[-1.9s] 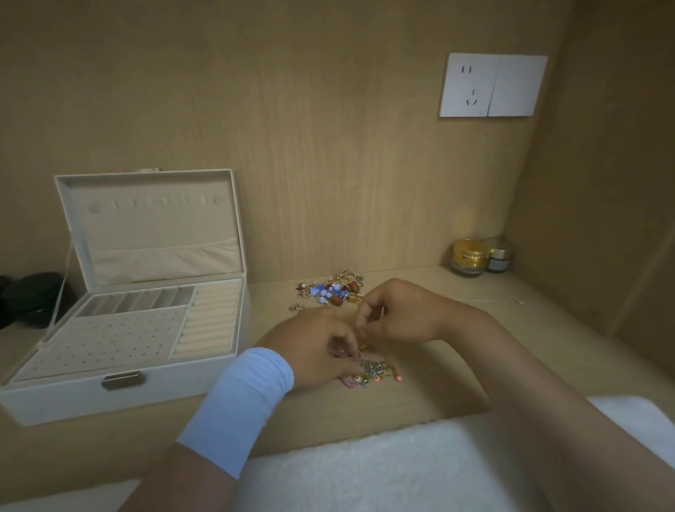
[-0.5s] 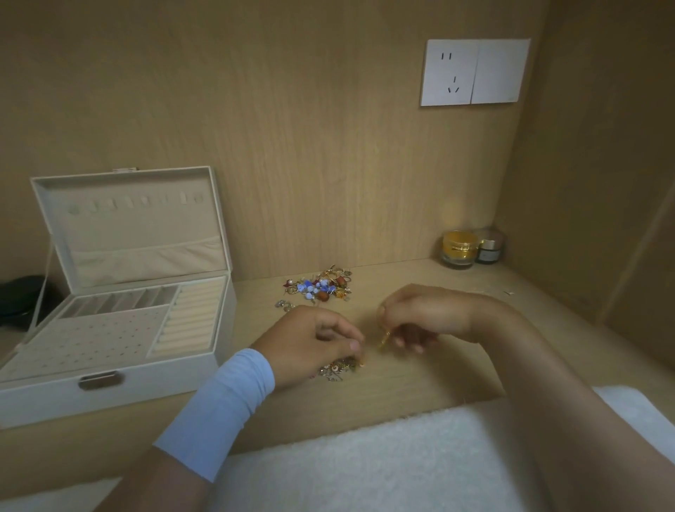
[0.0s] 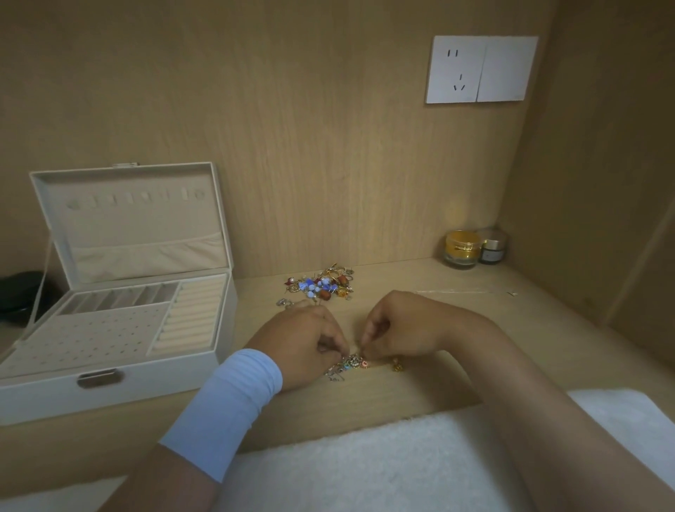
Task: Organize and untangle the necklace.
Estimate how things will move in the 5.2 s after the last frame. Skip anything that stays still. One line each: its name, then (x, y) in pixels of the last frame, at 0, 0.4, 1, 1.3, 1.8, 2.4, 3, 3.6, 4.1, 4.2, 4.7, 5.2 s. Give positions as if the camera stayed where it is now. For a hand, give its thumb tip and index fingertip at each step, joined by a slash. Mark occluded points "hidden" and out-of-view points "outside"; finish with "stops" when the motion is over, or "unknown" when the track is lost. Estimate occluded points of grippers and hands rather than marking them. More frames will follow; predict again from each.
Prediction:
tangle of pink cord and chains: (343, 365) (347, 364) (336, 362) (321, 361) (307, 358) (309, 361) (300, 363) (304, 358) (298, 358) (298, 358) (298, 358) (310, 362)
gold necklace with heart pendant: (394, 364) (394, 364) (370, 349) (373, 343) (361, 344) (338, 324) (339, 338) (354, 348) (348, 347) (348, 347) (348, 347) (334, 342)
left hand: (342, 352)/(352, 351) (359, 359)/(353, 357) (357, 330)/(355, 334) (335, 310)/(336, 319) (318, 311)/(326, 322) (325, 300)/(337, 315) (308, 313)/(321, 313) (332, 299)/(347, 300) (302, 301)/(299, 310) (293, 300)/(289, 311) (272, 313)/(273, 307) (310, 350)/(311, 346)
right hand: (364, 352)/(363, 351) (366, 329)/(371, 342) (358, 281)/(359, 293) (365, 281)/(367, 291) (367, 306)/(358, 312) (347, 307)/(348, 303) (338, 314)/(336, 327) (354, 249)/(344, 265) (338, 272)/(335, 290) (323, 274)/(325, 291) (302, 311)/(297, 311) (347, 348)/(348, 349)

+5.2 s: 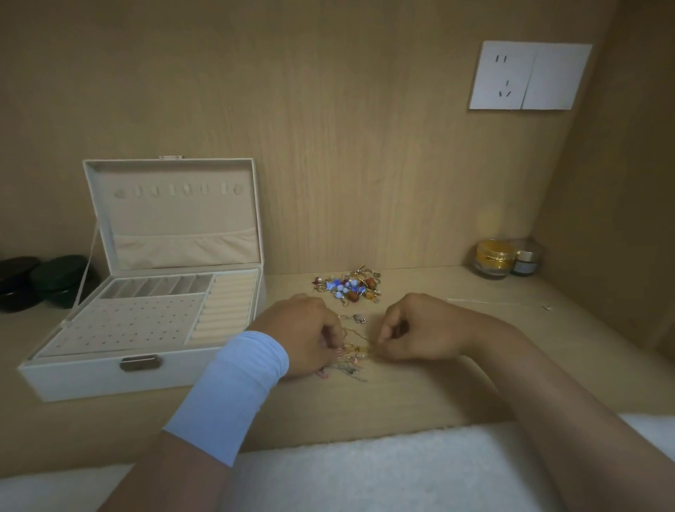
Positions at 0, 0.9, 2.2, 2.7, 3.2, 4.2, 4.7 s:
tangle of pink cord and chains: (340, 363) (323, 358) (335, 368) (330, 372) (333, 361) (334, 367) (329, 364)
gold necklace with heart pendant: (361, 344) (371, 288) (386, 353) (350, 363) (360, 321) (367, 332) (364, 333)
left hand: (341, 351)/(341, 347) (350, 308)/(353, 314) (340, 348)/(354, 346) (345, 363)/(348, 359) (351, 318)/(354, 322) (351, 324)/(355, 325) (333, 307)/(341, 328)
right hand: (379, 352)/(379, 353) (405, 265)/(406, 275) (410, 318)/(414, 331) (358, 365)/(357, 360) (362, 317)/(362, 322) (366, 321)/(355, 333) (386, 329)/(368, 338)

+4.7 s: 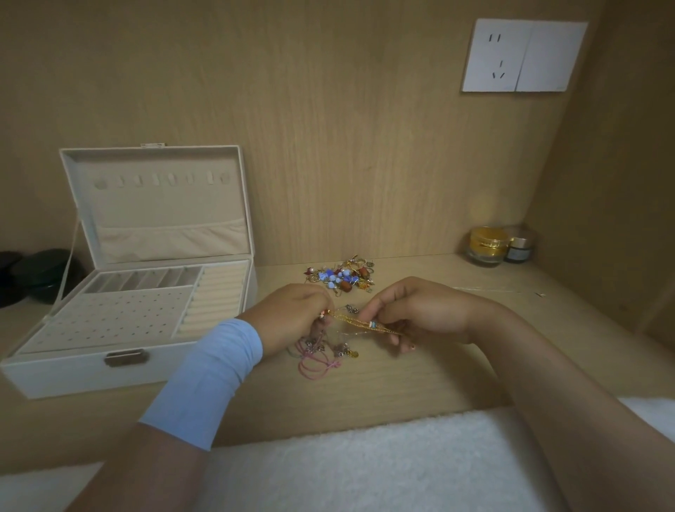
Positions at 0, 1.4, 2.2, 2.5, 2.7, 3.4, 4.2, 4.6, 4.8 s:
gold necklace with heart pendant: (356, 323) (346, 327) (354, 310) (353, 318) (355, 315) (361, 289) (377, 315) (389, 336) (367, 370)
thin silver pendant necklace: (376, 327) (406, 338) stops
left hand: (324, 298)/(333, 318) (324, 290)/(343, 294) (334, 316)/(337, 319) (333, 295)/(333, 304) (329, 294)/(328, 303) (335, 271)/(343, 266) (365, 304)/(369, 308) (397, 383)/(402, 379) (398, 330)/(406, 332)
right hand: (379, 319)/(360, 328) (398, 322)/(385, 322) (363, 299)/(361, 308) (356, 316)/(354, 319) (358, 310)/(355, 315) (361, 288)/(368, 301) (382, 303)/(381, 314) (409, 312)/(386, 307) (421, 313)/(411, 314)

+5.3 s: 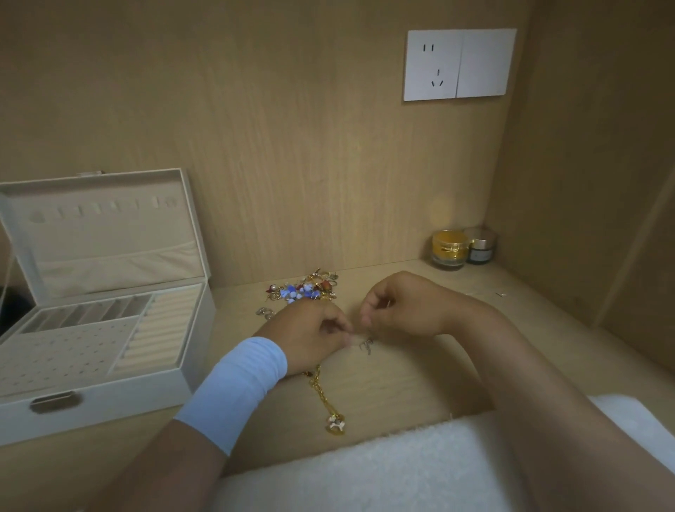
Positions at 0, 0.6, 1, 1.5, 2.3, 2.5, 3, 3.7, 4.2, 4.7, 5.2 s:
thin silver pendant necklace: (365, 341) (357, 314) (347, 271) (342, 265) (311, 260) (315, 267) (409, 291) (443, 310) (434, 312) (431, 312) (436, 301)
left hand: (350, 335)/(355, 333) (346, 303)/(352, 308) (311, 265)/(313, 275) (329, 268)/(331, 253) (281, 236)/(290, 235) (269, 248)/(277, 250) (356, 291)/(365, 294) (398, 294)/(394, 281) (400, 295)/(387, 277) (391, 291)/(383, 264) (410, 322)/(393, 291)
right hand: (366, 321)/(361, 323) (369, 243)/(365, 242) (379, 252)/(374, 252) (355, 254)/(350, 246) (335, 287)/(326, 300) (356, 286)/(348, 302) (467, 284)/(477, 297) (497, 284)/(493, 286) (458, 290)/(462, 273) (481, 288)/(470, 265) (472, 317)/(470, 289)

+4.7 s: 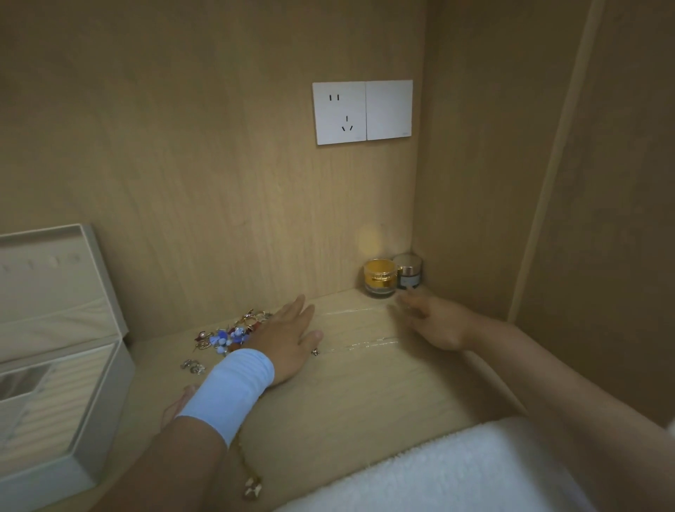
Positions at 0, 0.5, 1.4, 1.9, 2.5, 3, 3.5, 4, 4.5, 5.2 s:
tangle of pink cord and chains: (179, 403) (179, 403) (202, 419) (214, 427) hidden hidden hidden hidden (179, 423) (179, 423)
gold necklace with heart pendant: (246, 468) (246, 468) (234, 460) (244, 442) (223, 425) (199, 387) (260, 389) (347, 340) (366, 332) (297, 368)
thin silver pendant necklace: (361, 345) (362, 335) (342, 328) stops
left hand: (319, 329)/(313, 301) (337, 361)/(324, 327) (244, 376)/(259, 367) (217, 429)/(229, 423) (242, 387)/(236, 361) (206, 381)/(205, 403) (226, 378)/(230, 395) (283, 345)/(297, 346) (303, 331)/(310, 331) (264, 336)/(270, 333)
right hand: (406, 316)/(397, 293) (396, 348)/(397, 317) (251, 413)/(274, 419) (245, 394)/(240, 395) (243, 343)/(239, 357) (250, 359)/(246, 368) (326, 363)/(350, 373) (407, 318)/(404, 323) (419, 316)/(416, 317) (357, 321)/(342, 310)

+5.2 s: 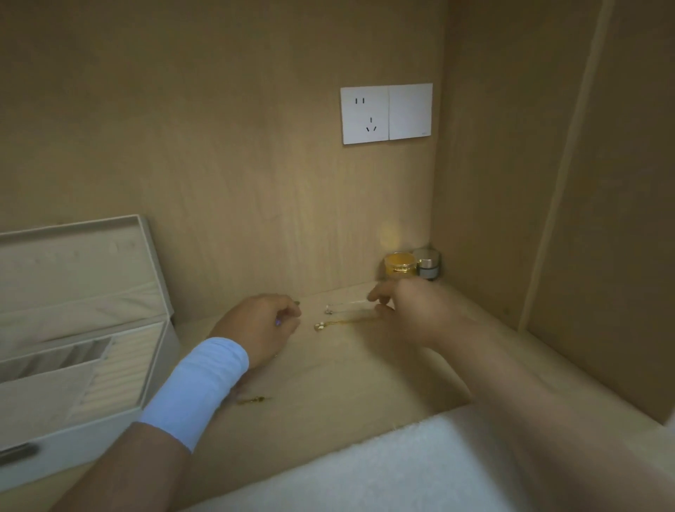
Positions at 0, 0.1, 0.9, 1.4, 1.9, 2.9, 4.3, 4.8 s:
tangle of pink cord and chains: (226, 387) (226, 387) (241, 399) (241, 392) (231, 403) (251, 407) (234, 402) (246, 395)
left hand: (296, 316)/(301, 314) (272, 329)/(277, 328) (244, 391)/(257, 381) (255, 379)/(253, 389) (242, 373)/(249, 376) (215, 378)/(223, 375) (175, 313)/(180, 318) (234, 359)/(239, 359)
right hand: (381, 305)/(366, 295) (334, 318)/(321, 314) (277, 391)/(282, 388) (269, 347)/(269, 356) (264, 350)/(260, 375) (230, 374)/(220, 380) (241, 388)/(236, 392) (263, 375)/(246, 376)

